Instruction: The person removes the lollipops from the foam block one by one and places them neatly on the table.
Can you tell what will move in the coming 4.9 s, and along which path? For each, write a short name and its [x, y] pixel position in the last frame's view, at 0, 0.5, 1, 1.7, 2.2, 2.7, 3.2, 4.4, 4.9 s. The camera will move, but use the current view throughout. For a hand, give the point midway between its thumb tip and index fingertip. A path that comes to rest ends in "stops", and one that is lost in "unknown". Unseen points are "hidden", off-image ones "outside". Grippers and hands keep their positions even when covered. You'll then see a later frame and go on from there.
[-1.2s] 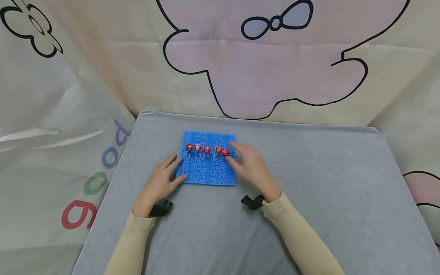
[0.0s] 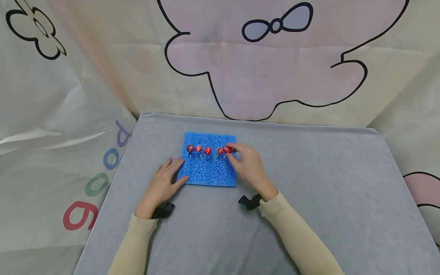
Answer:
red lollipop with white stick: [228, 150] [244, 145] [246, 150] [248, 152] stops
orange lollipop with green stick: [220, 151] [220, 151] [220, 151] [220, 151] [220, 151] [220, 151] [220, 151] [233, 144] [252, 144]
right hand: [229, 151] [246, 144] [246, 150] [247, 150] [242, 144] [225, 149] [220, 151] [234, 144] [253, 143]

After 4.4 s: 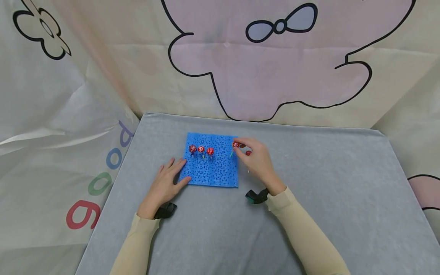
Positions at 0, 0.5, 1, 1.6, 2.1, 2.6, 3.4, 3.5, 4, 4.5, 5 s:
orange lollipop with green stick: [236, 145] [255, 145] [260, 149] [260, 151] [259, 152] stops
right hand: [237, 144] [256, 144] [261, 148] [259, 151] [259, 152] [259, 152] [234, 144] [229, 145] [212, 151] stops

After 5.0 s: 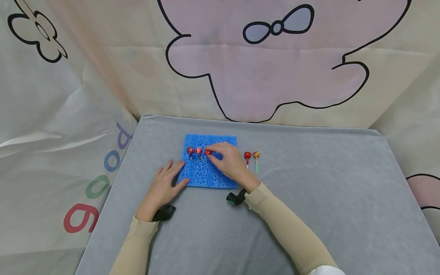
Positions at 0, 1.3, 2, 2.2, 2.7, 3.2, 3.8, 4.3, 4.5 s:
red lollipop with white stick: [208, 152] [242, 148] [274, 150] [274, 149] [270, 152] [268, 154] [270, 157] stops
right hand: [209, 153] [244, 148] [277, 148] [277, 148] [271, 153] [268, 154] [267, 152] [228, 151] [215, 151]

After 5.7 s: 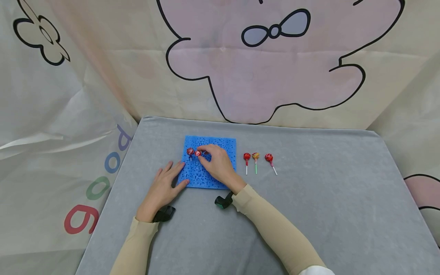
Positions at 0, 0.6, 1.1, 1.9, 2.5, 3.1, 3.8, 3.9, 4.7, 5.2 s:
blue and red lollipop with yellow stick: [199, 154] [201, 150] [228, 146] [283, 146] [284, 152] [283, 155] stops
right hand: [200, 153] [201, 151] [229, 147] [287, 146] [287, 153] [285, 155] [284, 148] [278, 146] [215, 147] [195, 152]

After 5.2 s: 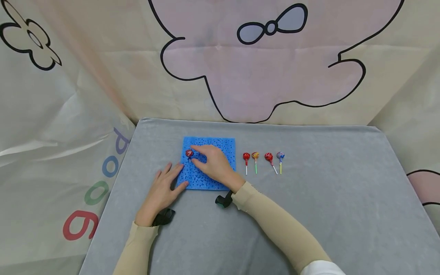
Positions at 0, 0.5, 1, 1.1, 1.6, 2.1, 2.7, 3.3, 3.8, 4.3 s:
purple and red lollipop: [189, 154] [189, 154] [189, 154] [189, 152] [227, 147] [276, 144] [303, 151] [299, 153] [295, 155] [294, 155]
right hand: [193, 154] [189, 154] [188, 153] [189, 152] [227, 146] [278, 143] [306, 149] [300, 152] [295, 155] [295, 155]

